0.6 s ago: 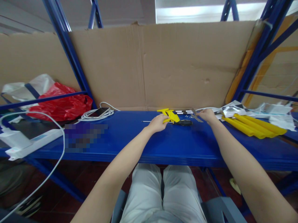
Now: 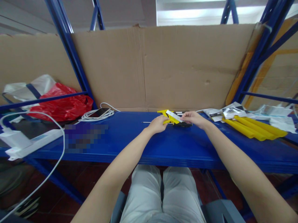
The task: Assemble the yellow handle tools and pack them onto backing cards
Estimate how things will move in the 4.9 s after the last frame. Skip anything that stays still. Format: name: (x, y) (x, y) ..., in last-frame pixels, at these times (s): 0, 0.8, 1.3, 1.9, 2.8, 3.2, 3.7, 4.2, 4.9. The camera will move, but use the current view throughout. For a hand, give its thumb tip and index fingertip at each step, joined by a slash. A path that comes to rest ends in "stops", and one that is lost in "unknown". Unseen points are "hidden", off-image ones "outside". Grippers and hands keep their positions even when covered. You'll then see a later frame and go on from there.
left hand: (166, 124)/(170, 120) (166, 124)/(171, 116) (166, 123)/(171, 119) (167, 123)/(172, 118) (167, 122)/(173, 118) (167, 121)/(173, 116) (167, 122)/(174, 116) (167, 122)/(175, 118) (168, 122)/(175, 118)

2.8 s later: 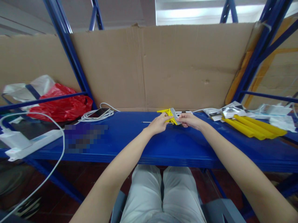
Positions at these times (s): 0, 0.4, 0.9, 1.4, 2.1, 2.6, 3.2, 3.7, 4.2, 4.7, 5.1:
metal scraper blade: (175, 116) (176, 116) (175, 116) (176, 115) (175, 116) (175, 117) (181, 120) (182, 119) (179, 117) (174, 115) (174, 116)
left hand: (167, 122)/(173, 118) (166, 121)/(173, 116) (167, 122)/(174, 116) (167, 122)/(175, 118) (168, 122)/(175, 118) (167, 123)/(175, 118) (169, 125)/(179, 121) (171, 125)/(181, 119) (170, 122)/(178, 117) (167, 121)/(173, 116) (167, 122)/(173, 116)
right hand: (175, 120)/(180, 120) (175, 117)/(180, 120) (174, 116)/(180, 119) (174, 118)/(179, 121) (174, 120)/(179, 122) (173, 119)/(179, 122) (174, 114)/(176, 118) (176, 112)/(178, 116) (182, 107)/(184, 114) (192, 114)/(192, 117) (194, 115)/(194, 118)

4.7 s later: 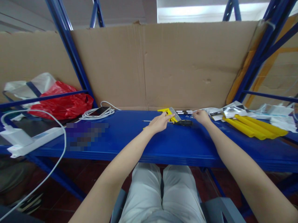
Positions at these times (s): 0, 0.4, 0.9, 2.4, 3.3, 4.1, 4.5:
yellow clamp plate: hidden hidden hidden (178, 116) (185, 113) (188, 111) (185, 111)
right hand: (193, 113)/(193, 117) (194, 114)/(194, 118) (186, 116)/(184, 117) (179, 119)/(182, 117) (186, 109)/(185, 110) (189, 109)/(187, 109) (184, 112)/(183, 110)

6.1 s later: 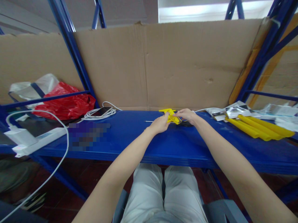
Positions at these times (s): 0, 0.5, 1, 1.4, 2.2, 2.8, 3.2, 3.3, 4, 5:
left hand: (169, 123)/(170, 115) (169, 123)/(170, 116) (169, 123)/(172, 119) (170, 122)/(173, 119) (171, 124)/(177, 118) (172, 124)/(177, 119) stops
right hand: (170, 115)/(175, 117) (170, 116)/(176, 115) (173, 114)/(175, 114) (173, 114)/(173, 115) (192, 111)/(190, 111) (194, 118)/(190, 117) (194, 118)/(191, 117) (193, 118)/(191, 117) (191, 118)/(189, 116) (189, 119)/(189, 120)

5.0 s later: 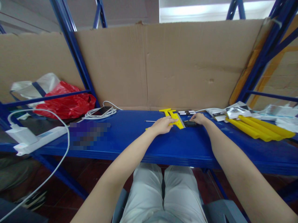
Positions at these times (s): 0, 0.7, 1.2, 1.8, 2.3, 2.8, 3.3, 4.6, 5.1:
yellow scraper handle: (169, 124) (169, 124) (169, 124) (169, 124) (170, 124) (167, 120) (166, 120) (160, 119) (160, 121)
metal scraper blade: (182, 120) (182, 123) (182, 123) (181, 124) (182, 123) (177, 115) (176, 113) (164, 103) (167, 106)
yellow clamp plate: (178, 121) (178, 122) (178, 123) (178, 123) (179, 123) (175, 116) (173, 116) (164, 108) (165, 109)
small screw: (189, 120) (176, 114) (176, 117) (177, 118) hidden hidden hidden hidden hidden
left hand: (172, 126)/(177, 120) (171, 126)/(177, 121) (171, 125)/(177, 122) (171, 125)/(177, 122) (173, 125)/(179, 122) (168, 121)/(173, 118) (167, 121)/(170, 111) (165, 116)/(167, 112) (167, 118)/(167, 116)
right hand: (190, 119)/(190, 120) (175, 113)/(177, 115) (176, 116)/(176, 118) (176, 116)/(176, 118) (177, 115)/(177, 112) (175, 116)/(175, 115) (171, 117)/(175, 116) (195, 118)/(193, 119) (193, 118)/(192, 119)

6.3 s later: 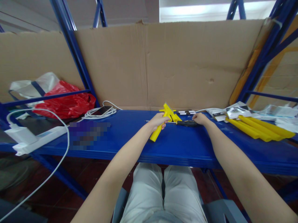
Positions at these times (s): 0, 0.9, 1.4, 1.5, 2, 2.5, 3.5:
small screw: (192, 119) (192, 119) (189, 112) (184, 110) (173, 112) (173, 112) hidden
right hand: (195, 119)/(191, 120) (193, 120)/(190, 120) (189, 113)/(188, 111) (183, 110)/(183, 109) (172, 113)/(175, 111) (171, 113)/(174, 111) (173, 112)/(173, 108)

